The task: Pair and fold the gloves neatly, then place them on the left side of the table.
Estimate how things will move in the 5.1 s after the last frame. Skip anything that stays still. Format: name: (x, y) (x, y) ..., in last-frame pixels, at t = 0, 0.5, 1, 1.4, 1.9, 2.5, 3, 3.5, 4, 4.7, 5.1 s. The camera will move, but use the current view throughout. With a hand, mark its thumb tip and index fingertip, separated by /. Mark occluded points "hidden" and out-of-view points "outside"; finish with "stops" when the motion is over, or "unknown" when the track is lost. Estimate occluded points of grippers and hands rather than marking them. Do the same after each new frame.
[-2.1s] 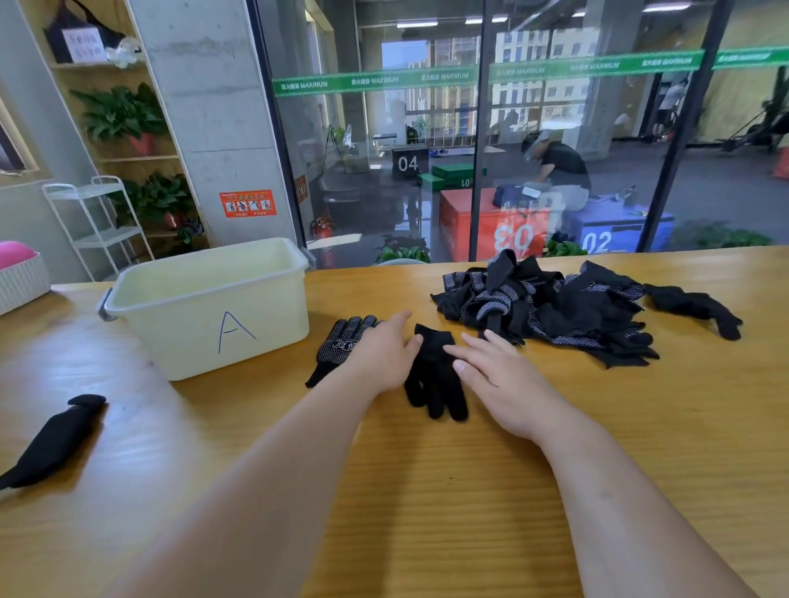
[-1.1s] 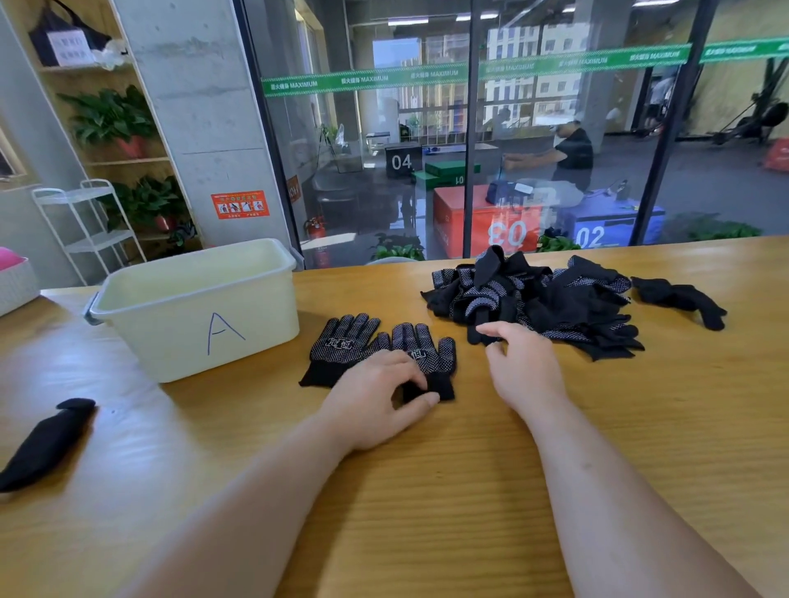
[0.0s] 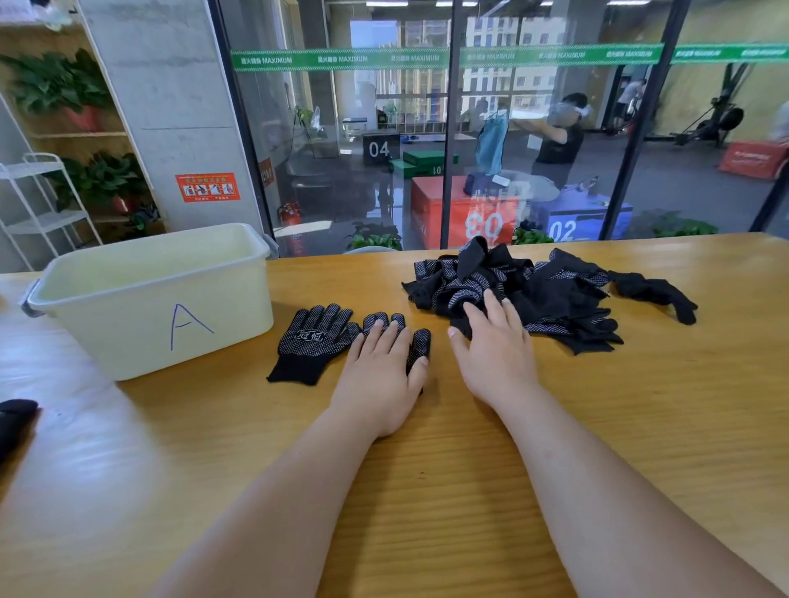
black dotted work glove: (409, 345) (391, 340) stops
black dotted work glove: hidden hidden hidden hidden hidden hidden (467, 303) (442, 343) (456, 347) (451, 367) (453, 382)
left hand: (420, 353)/(406, 322) (416, 351)/(408, 326) (410, 348)/(406, 330) (410, 348)/(404, 331) (408, 360)/(399, 331) (409, 359)/(399, 331) (409, 356)/(399, 331) (408, 355)/(399, 330) (412, 348)/(394, 330) (401, 356)/(392, 327) (436, 367)/(435, 340)
right hand: (454, 326)/(468, 302) (452, 337)/(448, 340) (464, 330)/(457, 326) (466, 326)/(475, 311) (462, 356)/(472, 340) (473, 333)/(468, 306) (499, 307)/(482, 290) (454, 356)/(456, 312) (484, 340)/(496, 320) (453, 390)/(450, 354) (466, 343)/(469, 316)

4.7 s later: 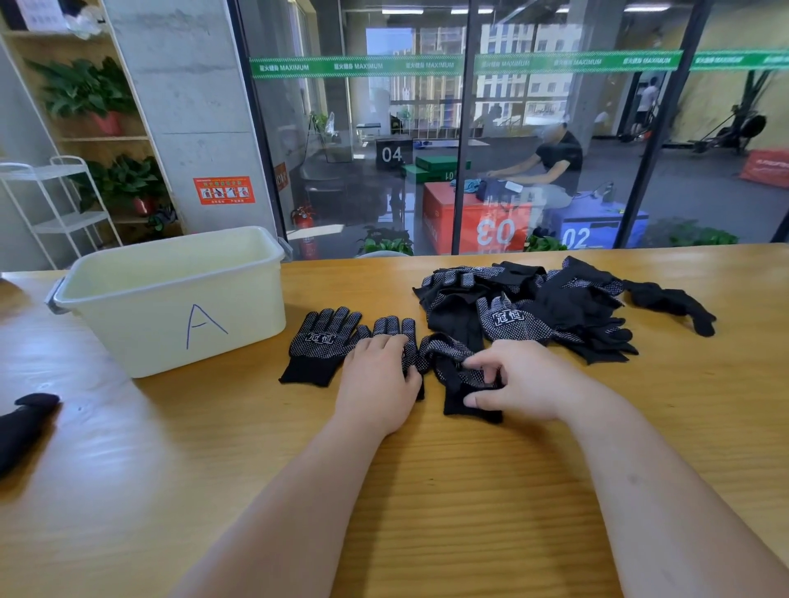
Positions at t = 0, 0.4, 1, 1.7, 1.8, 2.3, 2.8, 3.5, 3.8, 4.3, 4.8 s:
black dotted work glove: (397, 330) (397, 330) (381, 323) (382, 322) (361, 325) stops
black dotted work glove: (461, 374) (464, 388) (420, 365) (413, 364) (413, 365) (414, 367) (407, 368) (406, 359) (401, 350) (393, 336) (393, 336)
black dotted work glove: hidden hidden (453, 328) (454, 334) (456, 332) (456, 344) (458, 376) (463, 401) (456, 407) (413, 386) (414, 396)
black dotted work glove: hidden hidden hidden hidden hidden hidden (450, 342) (450, 342) (465, 357) (474, 378) (471, 367)
pile of black gloves: (530, 306) (530, 306) (534, 307) (533, 305) (535, 305) (551, 308) stops
left hand: (411, 361)/(403, 332) (446, 373)/(445, 346) (402, 368)/(405, 337) (396, 350)/(397, 335) (395, 349)/(395, 335) (403, 358)/(406, 342) (408, 352)/(409, 335) (436, 368)/(424, 329) (445, 420)/(441, 343) (396, 381)/(402, 341) (387, 393)/(420, 382)
right hand: (463, 397)/(460, 360) (477, 349)/(480, 322) (463, 339)/(458, 339) (486, 322)/(479, 302) (499, 315)/(483, 301) (486, 364)/(464, 330) (475, 423)/(463, 377) (507, 350)/(472, 320) (507, 359)/(472, 336) (480, 367)/(486, 373) (504, 360)/(479, 352)

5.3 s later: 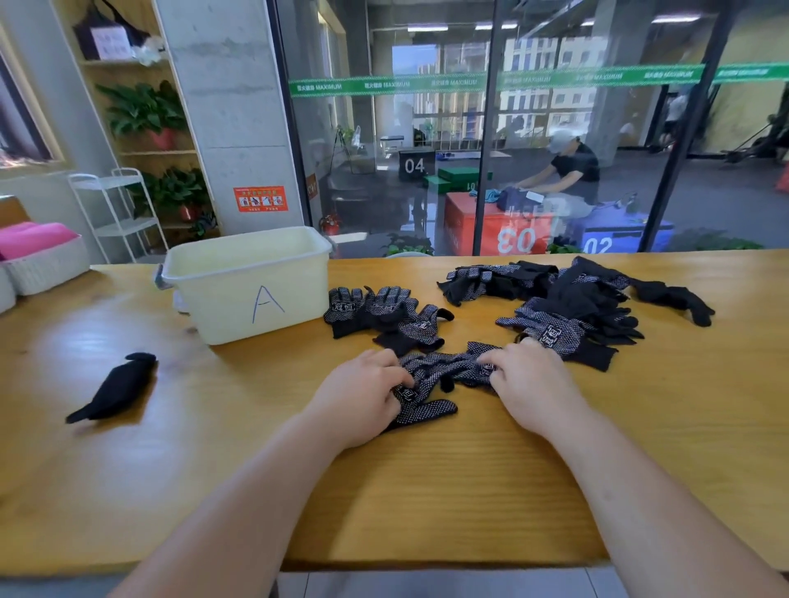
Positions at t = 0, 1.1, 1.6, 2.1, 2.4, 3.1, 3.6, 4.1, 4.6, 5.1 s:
black dotted work glove: (414, 388) (378, 453) (384, 439) (383, 439) (381, 434) (366, 431) (339, 369) (369, 409) (353, 416) (343, 419)
black dotted work glove: (469, 367) (493, 412) (488, 318) (465, 414) (463, 425) (451, 416) stops
left hand: (390, 392)/(414, 382) (393, 420)/(381, 418) (391, 409)/(385, 408) (398, 428)/(401, 401) (403, 434)/(406, 395) (368, 465)/(368, 449) (338, 269)/(318, 296) (380, 418)/(361, 426) (392, 437)/(380, 389) (398, 396)/(371, 359)
right hand: (497, 362)/(478, 353) (487, 340)/(478, 334) (465, 286)/(470, 261) (446, 429)/(446, 385) (442, 419)/(447, 375) (448, 394)/(443, 381) (454, 389)/(445, 380) (449, 394)/(444, 383) (435, 419)/(436, 378) (417, 396)/(442, 359)

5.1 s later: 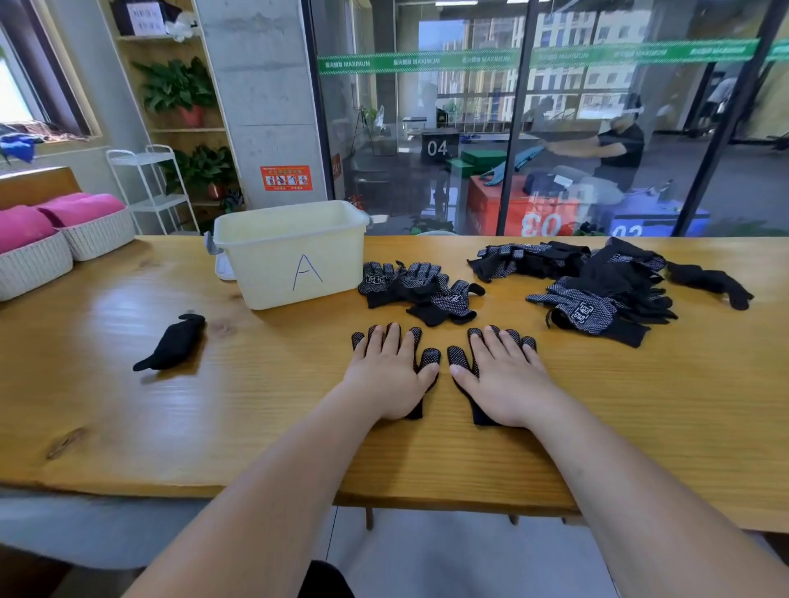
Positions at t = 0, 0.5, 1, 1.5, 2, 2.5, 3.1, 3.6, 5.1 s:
black dotted work glove: (401, 366) (401, 366) (401, 366) (387, 372) (417, 364) (504, 391) (539, 374) (536, 324) (466, 370)
left hand: (435, 361)/(407, 327) (420, 385)/(416, 345) (393, 395)/(390, 399) (393, 396)/(388, 389) (401, 354)/(403, 361) (468, 361)/(473, 362) (465, 404)/(447, 358) (458, 398)/(434, 346) (465, 418)/(426, 335)
right hand: (454, 361)/(476, 329) (461, 393)/(460, 355) (486, 405)/(473, 390) (483, 407)/(473, 394) (484, 398)/(478, 380) (539, 375)/(523, 369) (579, 349)/(571, 346) (552, 288)/(547, 268) (484, 399)/(477, 390)

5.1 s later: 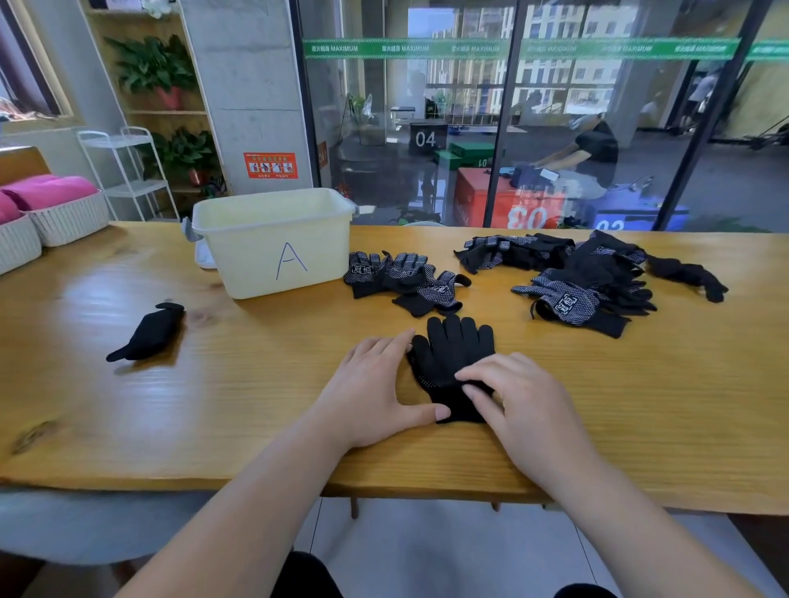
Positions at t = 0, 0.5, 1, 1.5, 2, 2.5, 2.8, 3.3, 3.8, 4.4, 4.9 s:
black dotted work glove: (451, 360) (451, 363) (453, 363) (458, 364) (447, 375) (441, 376) (439, 392) (446, 377) (445, 369) (445, 366) (450, 375)
left hand: (449, 408)/(412, 325) (449, 413)/(410, 324) (452, 410)/(413, 328) (437, 384)/(414, 340) (414, 366)/(400, 325) (405, 357)/(391, 323) (405, 358)/(404, 336) (425, 382)/(424, 350) (432, 400)/(433, 388) (431, 399)/(434, 388) (431, 390)/(426, 362)
right hand: (468, 389)/(461, 380) (467, 406)/(460, 402) (466, 409)/(458, 408) (462, 407)/(457, 401) (424, 360)/(443, 328) (409, 349)/(427, 318) (407, 354)/(417, 322) (461, 381)/(451, 351) (461, 421)/(461, 410) (463, 407)/(467, 392) (470, 389)/(470, 371)

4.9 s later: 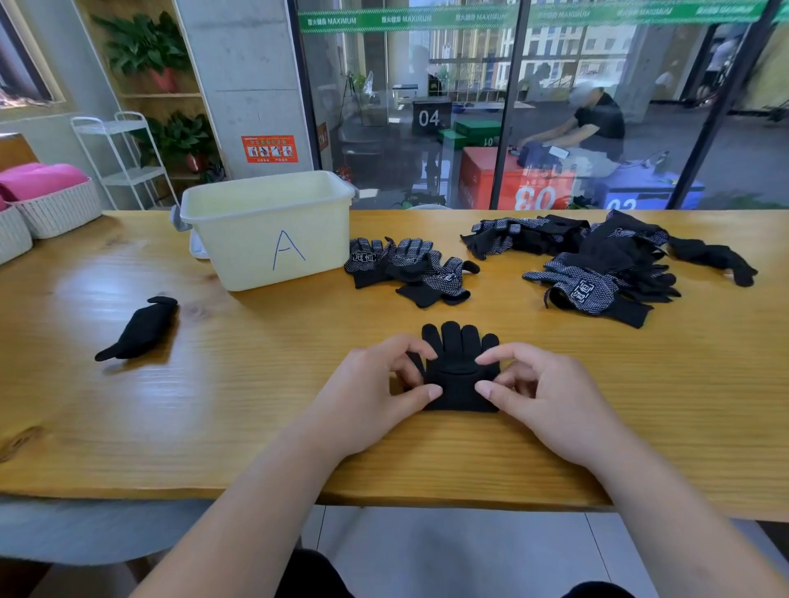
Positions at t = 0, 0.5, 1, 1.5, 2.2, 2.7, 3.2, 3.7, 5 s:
black dotted work glove: (459, 372) (459, 368) (454, 368) (456, 375) (455, 374) (472, 369) (463, 373) (370, 372) (182, 315)
black dotted work glove: (459, 392) (459, 388) (454, 377) (456, 381) (455, 375) (472, 370) (463, 373) (370, 372) (182, 315)
left hand: (438, 389)/(433, 359) (433, 381)/(436, 380) (431, 375)/(432, 361) (427, 376)/(434, 357) (430, 361)/(429, 342) (449, 377)/(458, 346) (458, 410)/(452, 349) (335, 356)/(360, 343) (147, 340)/(155, 343)
right hand: (480, 387)/(480, 368) (488, 383)/(474, 381) (483, 389)/(475, 371) (492, 381)/(477, 362) (489, 368)/(480, 345) (497, 370)/(485, 350) (474, 397)/(471, 341) (385, 368)/(364, 348) (185, 321)/(184, 301)

